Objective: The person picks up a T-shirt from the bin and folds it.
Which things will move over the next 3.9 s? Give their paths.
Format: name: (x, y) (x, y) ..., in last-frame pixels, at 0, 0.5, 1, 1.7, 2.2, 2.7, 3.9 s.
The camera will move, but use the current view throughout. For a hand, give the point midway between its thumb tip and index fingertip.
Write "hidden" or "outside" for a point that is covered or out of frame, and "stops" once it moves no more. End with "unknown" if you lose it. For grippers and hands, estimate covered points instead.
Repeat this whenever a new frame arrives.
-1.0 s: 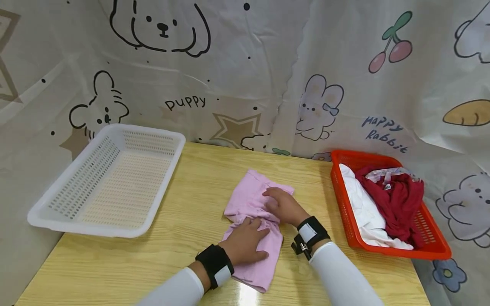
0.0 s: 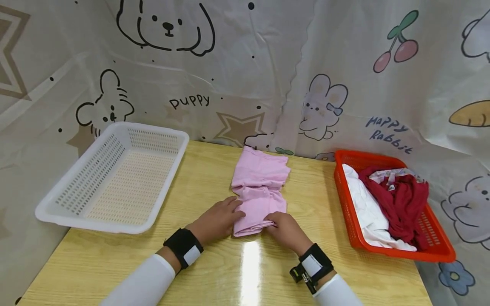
pink T-shirt: (260, 192) (258, 207) (261, 200) (260, 202) (259, 203) (260, 206) hidden
left hand: (236, 217) (242, 249) (239, 199) (242, 230) (233, 242) (228, 246) unknown
right hand: (259, 224) (268, 242) (275, 200) (275, 213) (267, 249) (272, 247) unknown

